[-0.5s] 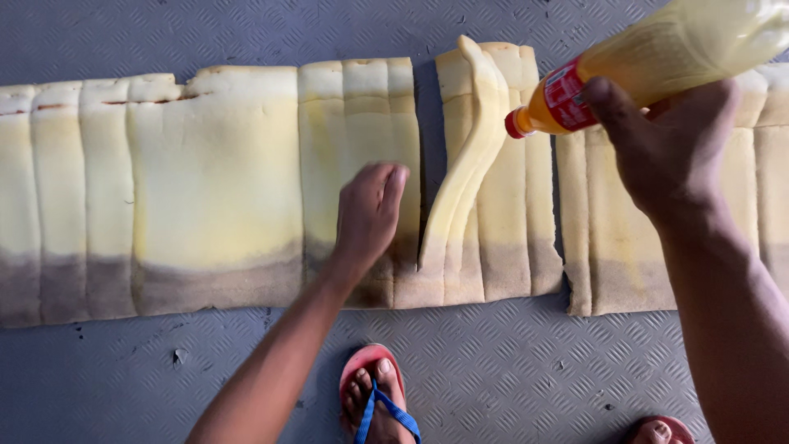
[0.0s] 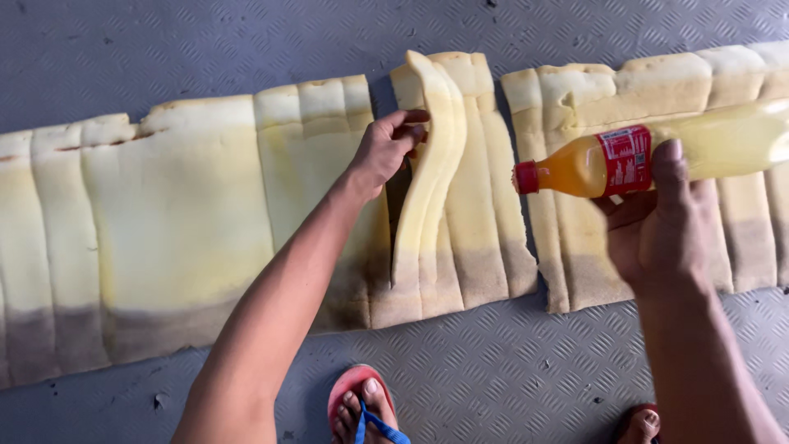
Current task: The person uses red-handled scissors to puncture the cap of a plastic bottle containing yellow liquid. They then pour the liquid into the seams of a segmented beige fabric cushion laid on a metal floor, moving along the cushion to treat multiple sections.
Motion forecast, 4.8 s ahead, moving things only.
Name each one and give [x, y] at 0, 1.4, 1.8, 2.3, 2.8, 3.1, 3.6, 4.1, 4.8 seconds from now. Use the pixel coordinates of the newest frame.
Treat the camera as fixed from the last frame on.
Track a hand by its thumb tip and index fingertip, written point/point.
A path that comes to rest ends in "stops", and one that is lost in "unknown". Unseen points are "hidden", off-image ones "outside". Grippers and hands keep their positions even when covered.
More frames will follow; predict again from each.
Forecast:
plastic bottle with red cap and label: [666, 153] [775, 169] [719, 174] [719, 167] [696, 203] [678, 224] [628, 233] [605, 248] [565, 244]
narrow yellow foam strip: [438, 166] [492, 170] [493, 170] [493, 171] [488, 168] [481, 164] [473, 160] [473, 157] [471, 153]
left hand: [422, 133]/[429, 125] [481, 104]/[492, 102] [487, 101]/[501, 95] [494, 100]/[505, 94] [497, 94]/[504, 88] [495, 82]/[499, 80] [488, 66]/[488, 70] [483, 55]/[481, 55] [479, 51]/[475, 50]
right hand: [673, 152]/[637, 136] outside/[757, 161] [678, 180]/[760, 151] [675, 178]/[758, 145] [635, 202]/[722, 165] [617, 216]/[695, 185] [570, 217]/[636, 190] [544, 232]/[605, 207] [515, 239]/[564, 208]

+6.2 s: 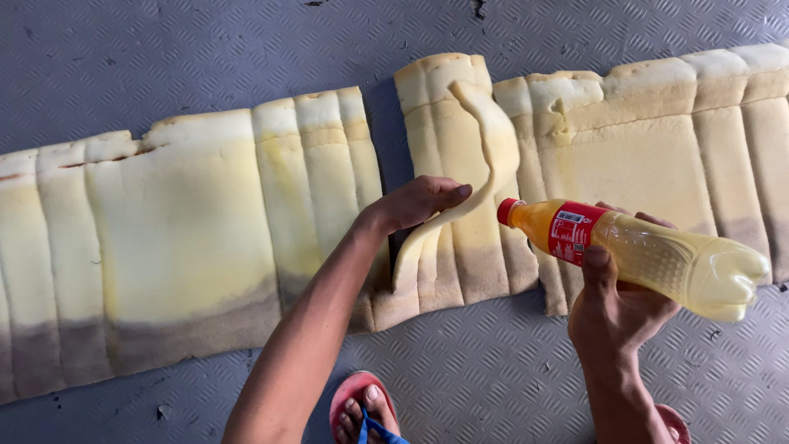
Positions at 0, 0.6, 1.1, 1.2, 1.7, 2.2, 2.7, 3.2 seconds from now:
plastic bottle with red cap and label: [635, 250] [572, 237] [519, 247] [526, 234] [536, 223] [513, 226] [542, 212] [575, 201]
narrow yellow foam strip: [493, 183] [460, 155] stops
left hand: [469, 189]/[465, 210] [442, 161]/[439, 186] [441, 161]/[439, 192] [440, 162]/[444, 190] stops
right hand: [593, 245]/[633, 225] [536, 231]/[578, 205] [481, 244]/[524, 212] [489, 234]/[535, 202] [497, 223]/[531, 191] [474, 237]/[505, 202] [500, 215]/[540, 184] [524, 198]/[567, 180]

